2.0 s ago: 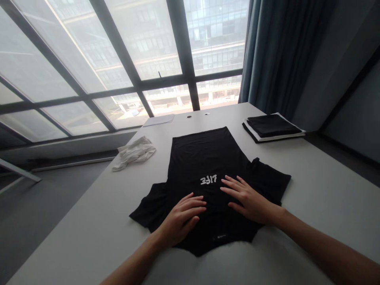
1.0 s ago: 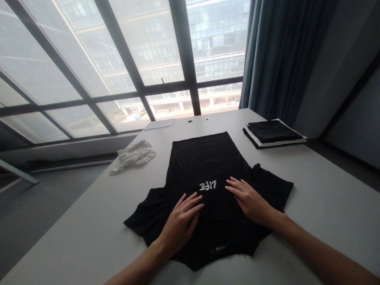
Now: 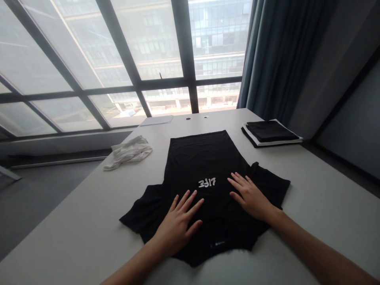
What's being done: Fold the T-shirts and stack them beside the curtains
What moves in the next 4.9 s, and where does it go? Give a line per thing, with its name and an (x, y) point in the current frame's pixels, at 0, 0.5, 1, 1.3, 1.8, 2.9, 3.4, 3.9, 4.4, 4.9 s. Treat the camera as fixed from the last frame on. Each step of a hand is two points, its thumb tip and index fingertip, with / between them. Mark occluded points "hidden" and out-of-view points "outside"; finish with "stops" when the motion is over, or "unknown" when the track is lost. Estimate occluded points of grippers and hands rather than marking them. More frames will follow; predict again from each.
right hand: (231, 193)/(227, 179) (269, 169)/(266, 163) (273, 171)/(275, 168) (273, 171)/(276, 172) (271, 171)/(275, 177) (274, 179)/(276, 179) (273, 166)/(273, 162) (256, 169)/(249, 168) (258, 170)/(250, 166) (254, 164)/(247, 159)

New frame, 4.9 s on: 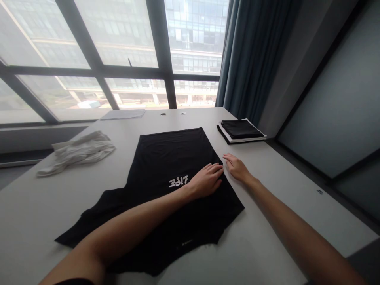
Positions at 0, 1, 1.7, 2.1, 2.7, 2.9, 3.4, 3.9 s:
left hand: (222, 183)/(228, 173) (217, 177)/(218, 165) (226, 186)/(233, 182) (215, 174)/(217, 165) (215, 174)/(218, 166) (217, 173)/(220, 167) (223, 190)/(233, 185) (220, 175)/(224, 169)
right hand: (226, 161)/(220, 157) (218, 160)/(217, 155) (217, 162)/(217, 156) (218, 161)/(216, 156) stops

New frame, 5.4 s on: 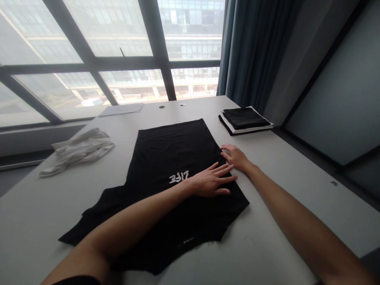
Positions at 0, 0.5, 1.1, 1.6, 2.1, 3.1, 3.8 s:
left hand: (230, 195)/(239, 179) (230, 203)/(244, 187) (230, 205)/(244, 187) (230, 205)/(245, 188) (231, 196)/(242, 187) (219, 169)/(219, 157) (218, 168)/(218, 154)

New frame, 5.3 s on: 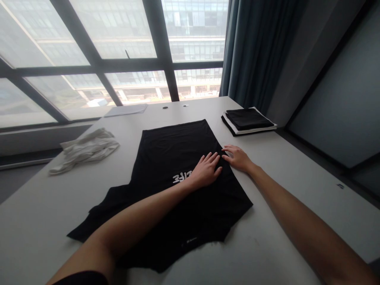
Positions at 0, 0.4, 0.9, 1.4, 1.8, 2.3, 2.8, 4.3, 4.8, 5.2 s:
left hand: (222, 168)/(221, 156) (203, 163)/(203, 151) (158, 170)/(157, 156) (99, 219)/(86, 225) (92, 215)/(86, 218) (130, 183)/(134, 176) (131, 185)/(134, 178) (116, 185)/(128, 176) (133, 199)/(139, 187) (139, 203)/(143, 185)
right hand: (223, 156)/(221, 151) (223, 156)/(221, 152) (223, 156)/(221, 152) (206, 159)/(202, 155) (163, 184)/(159, 181) (152, 197)/(152, 183) (156, 191)/(149, 182) (141, 222)/(147, 211) (150, 210)/(153, 205) (151, 210)/(157, 204)

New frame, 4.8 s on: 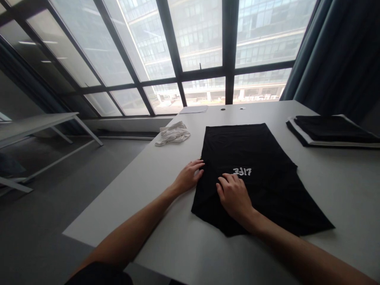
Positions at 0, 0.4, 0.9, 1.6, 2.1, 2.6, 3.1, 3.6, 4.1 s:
left hand: (204, 172)/(207, 166) (207, 177)/(210, 165) (208, 178)/(210, 165) (210, 178)/(214, 166) (215, 188)/(220, 174) (218, 200)/(223, 178) stops
right hand: (218, 184)/(217, 182) (217, 185)/(219, 183) (218, 186)/(219, 184) (220, 186)/(219, 182) (226, 189)/(220, 182) (225, 188)/(220, 180) (223, 187)/(220, 180) (223, 187)/(220, 181) (241, 177)/(233, 168)

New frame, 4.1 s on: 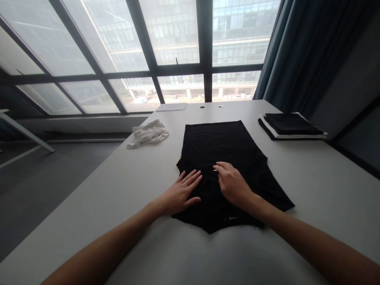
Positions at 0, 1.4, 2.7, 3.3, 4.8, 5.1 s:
black T-shirt with white LIFE print: (222, 169) (222, 169) (222, 169) (222, 169) (222, 161) (221, 162)
left hand: (201, 201)/(205, 176) (202, 198)/(209, 180) (201, 197)/(208, 180) (201, 197)/(209, 180) (191, 182)/(197, 178) (190, 200)/(188, 184)
right hand: (222, 174)/(214, 167) (251, 180)/(247, 167) (253, 177)/(248, 165) (254, 178)/(247, 167) (262, 177)/(259, 179) (265, 185)/(267, 183)

